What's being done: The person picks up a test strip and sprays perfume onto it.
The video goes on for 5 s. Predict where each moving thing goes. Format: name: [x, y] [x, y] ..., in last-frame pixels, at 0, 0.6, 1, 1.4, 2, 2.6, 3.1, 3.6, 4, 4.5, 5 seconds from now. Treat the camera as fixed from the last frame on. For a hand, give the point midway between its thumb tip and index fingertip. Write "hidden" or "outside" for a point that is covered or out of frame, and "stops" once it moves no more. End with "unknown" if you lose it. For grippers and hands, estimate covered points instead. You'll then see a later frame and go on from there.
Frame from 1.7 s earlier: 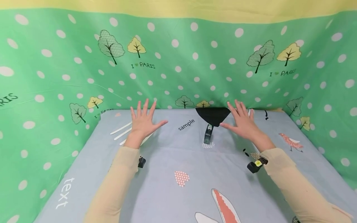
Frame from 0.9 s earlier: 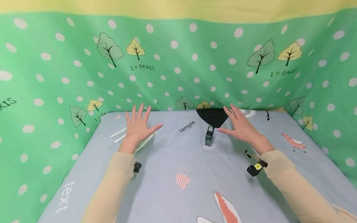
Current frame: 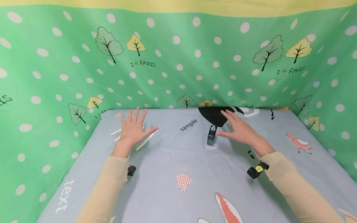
left hand: [148, 119] [143, 122] [141, 124] [139, 127] [138, 130] [137, 134] [136, 139] [136, 143] [136, 146] [134, 149] [133, 150]
right hand: [219, 122] [217, 123] [216, 123] [215, 125] [213, 127] stops

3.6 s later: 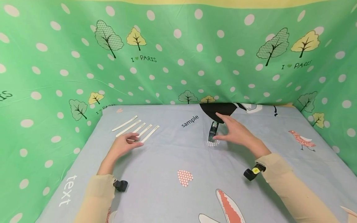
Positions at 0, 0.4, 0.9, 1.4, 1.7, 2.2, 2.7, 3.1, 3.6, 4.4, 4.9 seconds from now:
white paper test strip: [149, 135] [149, 135] [149, 135] [149, 135] [149, 135] [149, 134] [149, 134] [151, 133] [154, 133] [159, 128] [161, 127]
left hand: [137, 140] [137, 143] [135, 145] [134, 147] [134, 147] [135, 145] [135, 144] [137, 143] [139, 140] [144, 137] [146, 135]

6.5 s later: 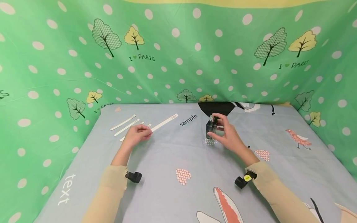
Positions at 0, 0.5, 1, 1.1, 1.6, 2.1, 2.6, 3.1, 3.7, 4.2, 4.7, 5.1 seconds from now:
white paper test strip: [163, 123] [167, 123] [172, 122] [172, 122] [179, 120] [184, 119] [185, 119] [182, 118] [174, 117] [169, 117] [166, 118] [163, 119]
left hand: [148, 132] [151, 131] [156, 130] [156, 129] [162, 128] [167, 127] [168, 127] [166, 126] [157, 126] [153, 126] [150, 127] [147, 128]
right hand: [210, 124] [210, 124] [211, 123] [210, 124] [204, 126] [199, 124] [199, 124] [202, 124] stops

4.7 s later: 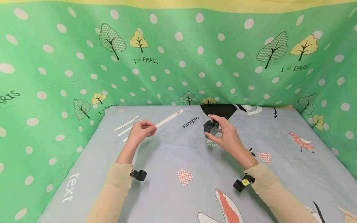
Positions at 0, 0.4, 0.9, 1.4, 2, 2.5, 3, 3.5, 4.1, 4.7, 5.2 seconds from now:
dark glass perfume bottle: [211, 127] [212, 128] [212, 128] [212, 128] [212, 128] [208, 131] [207, 133] stops
white paper test strip: [168, 119] [166, 120] [164, 123] [164, 125] [163, 131] [164, 135] stops
left hand: [152, 127] [150, 129] [149, 131] [149, 133] [148, 137] [146, 138] [141, 137] [135, 136] [128, 137] [125, 137] [125, 138]
right hand: [206, 125] [207, 126] [207, 126] [207, 126] [206, 126] [205, 130] [205, 131] stops

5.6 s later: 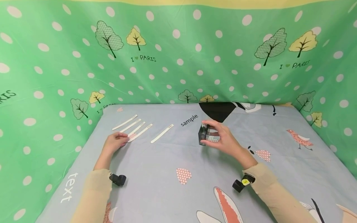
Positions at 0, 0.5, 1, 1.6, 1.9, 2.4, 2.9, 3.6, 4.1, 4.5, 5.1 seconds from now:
white paper test strip: [140, 133] [140, 133] [139, 132] [139, 133] [138, 132] [139, 131] [141, 126] [146, 122] [148, 121] [151, 118] [158, 119]
left hand: [125, 138] [125, 141] [125, 143] [125, 142] [126, 141] [125, 140] [129, 137] [132, 135] [134, 133] [136, 131] [142, 130]

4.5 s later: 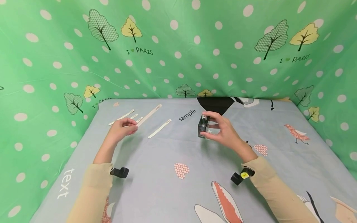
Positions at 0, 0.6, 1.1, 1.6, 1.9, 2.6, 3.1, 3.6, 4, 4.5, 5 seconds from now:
white paper test strip: [148, 116] [154, 116] [158, 117] [161, 117] [163, 116] [169, 115] [174, 116] [177, 116] [178, 117] [176, 117] [172, 117]
left hand: [133, 127] [139, 126] [143, 127] [146, 127] [148, 126] [153, 125] [158, 126] [161, 126] [162, 126] [160, 126] [157, 127]

